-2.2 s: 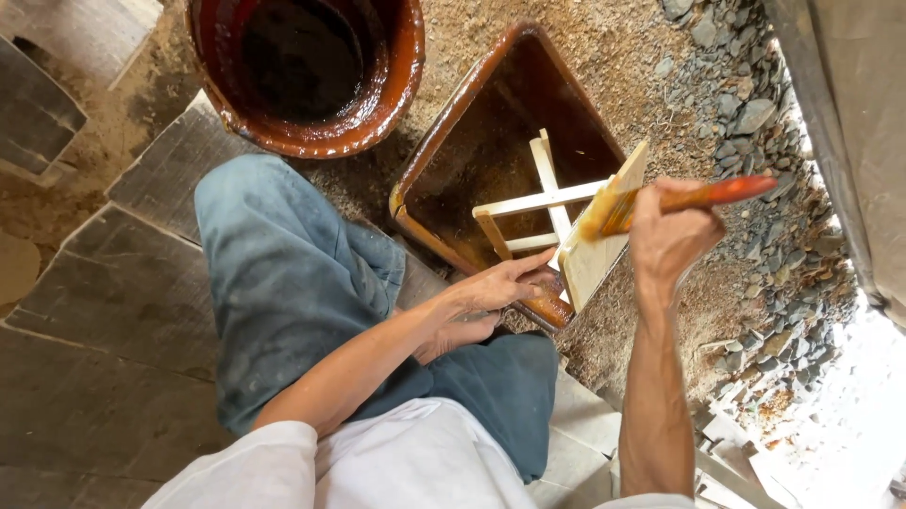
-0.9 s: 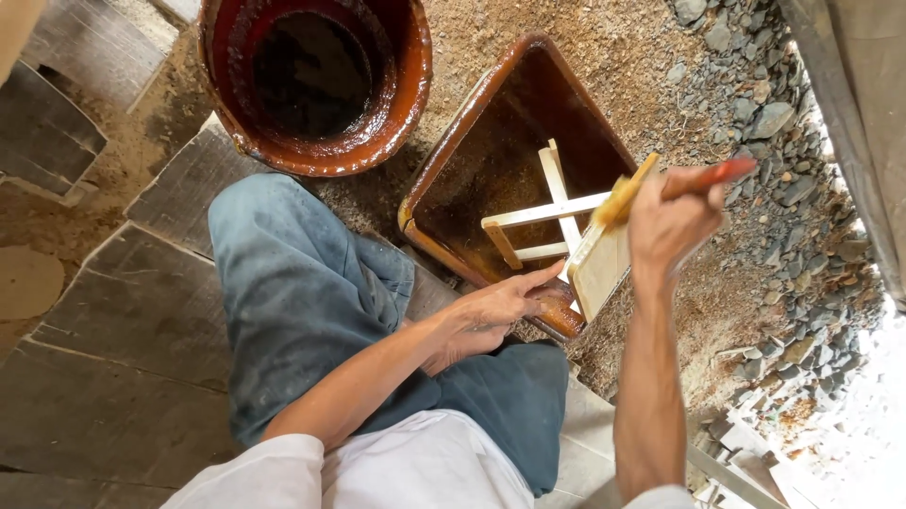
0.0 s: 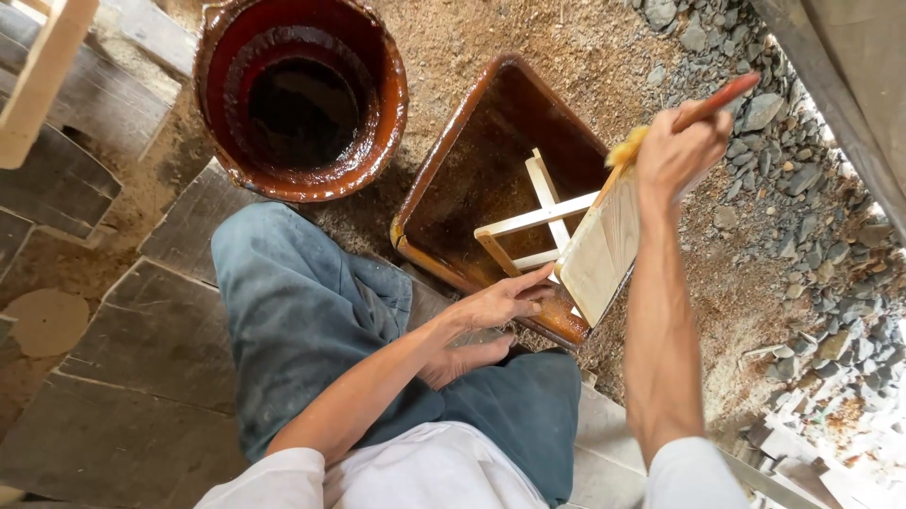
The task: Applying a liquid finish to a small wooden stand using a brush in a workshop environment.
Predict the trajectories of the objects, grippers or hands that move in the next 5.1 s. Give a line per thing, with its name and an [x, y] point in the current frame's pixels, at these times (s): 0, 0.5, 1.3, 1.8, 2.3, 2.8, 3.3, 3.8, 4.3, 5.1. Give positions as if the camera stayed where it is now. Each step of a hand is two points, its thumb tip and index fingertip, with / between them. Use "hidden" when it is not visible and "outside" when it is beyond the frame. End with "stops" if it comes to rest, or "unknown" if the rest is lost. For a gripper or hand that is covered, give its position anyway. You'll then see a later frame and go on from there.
small wooden folding stand: [587, 243] [567, 209] [554, 212] [541, 237] [531, 237] [535, 243] [534, 253] [528, 251] [530, 250] [522, 250]
paintbrush with red-tipped handle: [679, 122] [686, 236] [612, 297] [659, 274] [582, 112] [580, 123] [589, 169] [673, 232] [684, 247] [647, 208]
left hand: [532, 311]/[555, 266] [507, 236]/[503, 235] [507, 147]/[506, 132] [488, 182]/[486, 166] [467, 182]/[476, 171] [467, 188]/[475, 179] [466, 192]/[472, 183] [465, 196]/[464, 178] [471, 198]/[469, 180] [464, 189]/[468, 177]
right hand: [677, 114]/[675, 111] [681, 207]/[695, 203] [630, 291]/[622, 286] [654, 260]/[665, 251] [549, 123]/[557, 106] [541, 142]/[550, 120] [559, 187]/[569, 170] [648, 232]/[643, 233] [656, 250]/[654, 246] [626, 218]/[620, 214]

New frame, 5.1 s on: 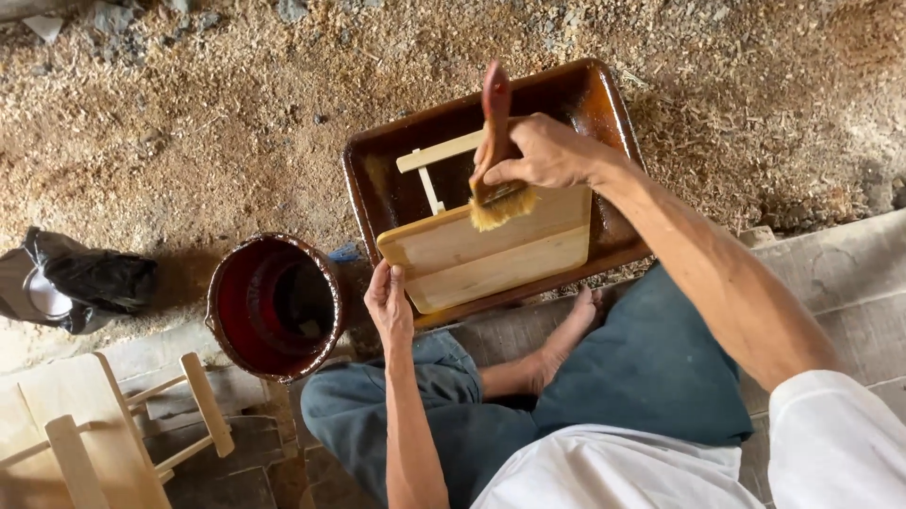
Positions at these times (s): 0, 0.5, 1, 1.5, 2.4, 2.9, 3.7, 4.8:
paintbrush with red-tipped handle: [497, 148] [641, 124] [651, 113] [540, 122] [539, 132] [445, 148] [448, 156] [395, 181]
right hand: [484, 179]/[488, 173] [615, 141]/[618, 129] [613, 135]/[620, 130] [527, 148]/[526, 148] [520, 156]/[519, 149] [439, 177]/[436, 173] [443, 179]/[441, 175] [397, 217]/[389, 201]

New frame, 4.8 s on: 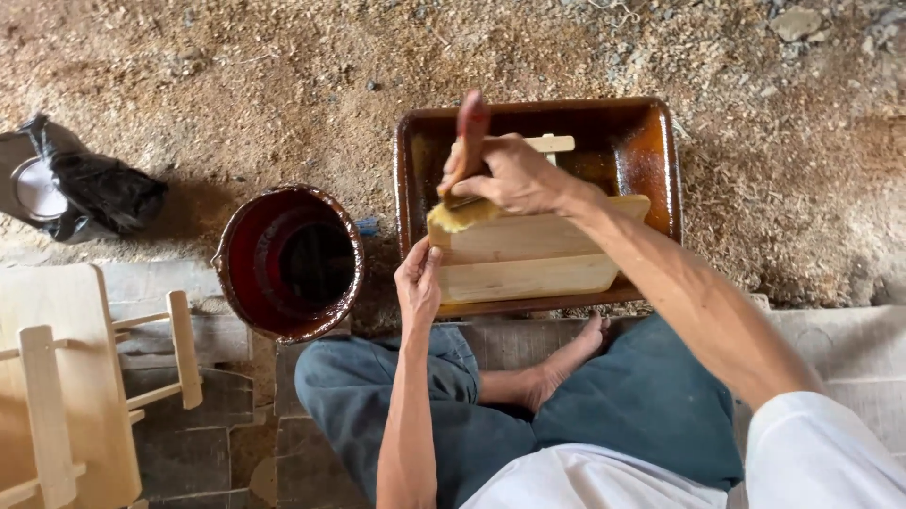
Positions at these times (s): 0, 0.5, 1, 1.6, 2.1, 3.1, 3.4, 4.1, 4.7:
small wooden folding stand: [531, 252] [536, 252] [533, 250] [515, 251] [506, 249] [514, 243] [516, 243] [505, 244] [516, 240]
paintbrush with red-tipped handle: [464, 163] [741, 163] [739, 172] [429, 148] [423, 148] [478, 167] [480, 167] [415, 143] [550, 156]
right hand: [456, 200]/[451, 182] [695, 175]/[703, 158] [701, 167]/[711, 160] [428, 164]/[418, 157] [421, 163]/[418, 155] [487, 167]/[452, 168] [485, 174]/[464, 169] [412, 135]/[433, 150] [556, 157]/[524, 164]

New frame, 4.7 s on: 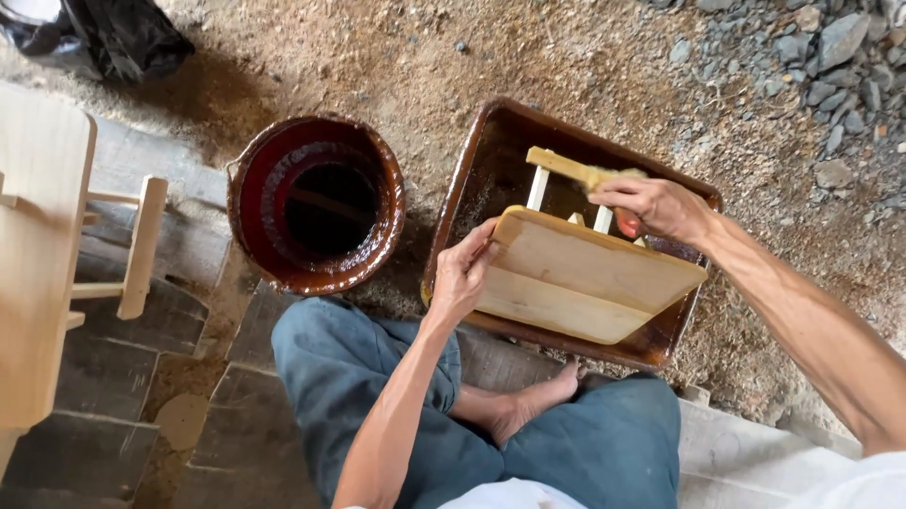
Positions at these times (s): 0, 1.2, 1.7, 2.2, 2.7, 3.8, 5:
small wooden folding stand: [580, 271] [582, 270] [578, 271] [582, 271] [584, 272] [575, 279] [555, 264]
paintbrush with red-tipped handle: [617, 201] [659, 187] [538, 175] [580, 189] [623, 183] [649, 168] [655, 227]
left hand: [497, 246]/[502, 219] [493, 245]/[498, 219] [493, 247]/[498, 221] [495, 246]/[499, 221] [490, 249]/[494, 225] [480, 255]/[482, 226] [478, 244]/[476, 212]
right hand: [621, 203]/[591, 197] [640, 191]/[633, 174] [544, 181]/[518, 179] [589, 196]/[557, 194] [611, 193]/[601, 177] [635, 175]/[628, 169] [643, 228]/[645, 217]

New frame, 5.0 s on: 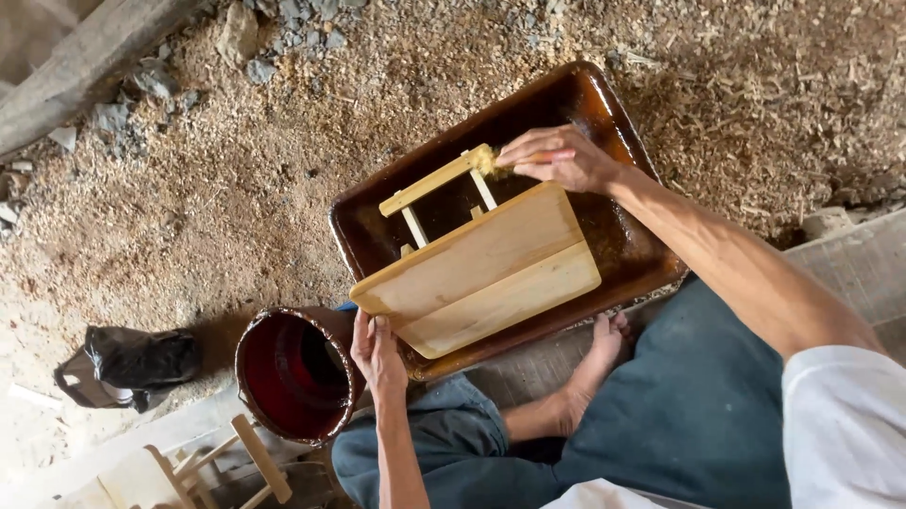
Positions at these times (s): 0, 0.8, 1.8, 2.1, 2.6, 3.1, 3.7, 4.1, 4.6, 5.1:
small wooden folding stand: [474, 266] [480, 269] [472, 277] [474, 278] [476, 276] [480, 268] [482, 276] [474, 278] [463, 283] [461, 287]
paintbrush with red-tipped handle: [527, 158] [504, 136] [409, 176] [411, 198] [525, 115] [526, 149] [501, 131] [354, 234] [509, 120] [387, 167]
right hand: [519, 169]/[505, 162] [494, 145]/[487, 135] [403, 198]/[404, 191] [407, 217]/[390, 210] [513, 123]/[501, 108] [503, 164]/[497, 149] [486, 143]/[475, 130] [349, 243]/[341, 251] [492, 133]/[477, 119] [379, 187]/[371, 174]

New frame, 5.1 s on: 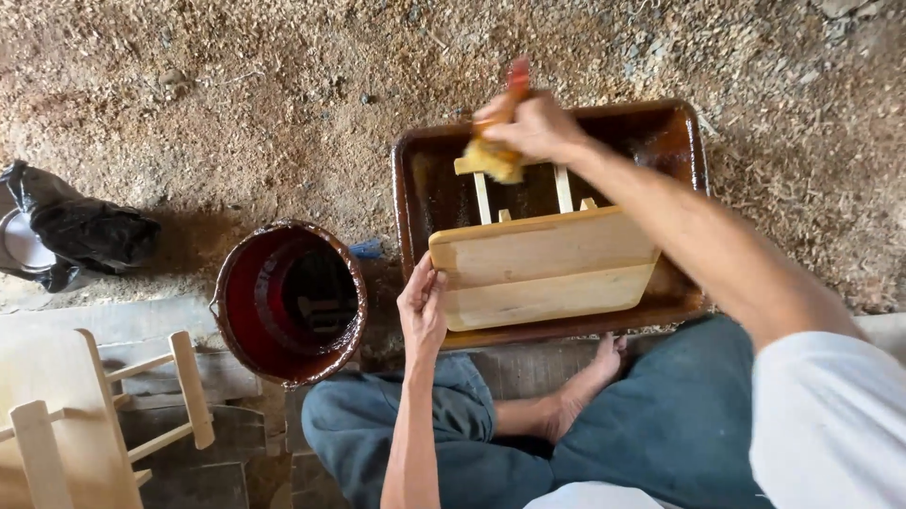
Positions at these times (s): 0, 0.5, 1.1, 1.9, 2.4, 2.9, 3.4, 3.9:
small wooden folding stand: [542, 266] [546, 263] [537, 242] [527, 218] [533, 194] [542, 188] [547, 186] [540, 203]
paintbrush with red-tipped handle: [505, 122] [653, 167] [700, 234] [657, 191] [286, 248] [299, 262] [312, 231] [612, 174]
left hand: [444, 275]/[436, 249] [440, 284]/[430, 258] [431, 252]/[439, 255] [424, 245]/[410, 229] [465, 276]/[459, 254] [472, 256]/[458, 235] [478, 260]/[461, 235] [470, 274]/[459, 240]
right hand: [489, 139]/[483, 122] [628, 163]/[631, 146] [662, 228]/[666, 212] [636, 183]/[649, 161] [283, 259]/[263, 243] [298, 272]/[279, 266] [298, 243]/[295, 220] [574, 178]/[587, 154]

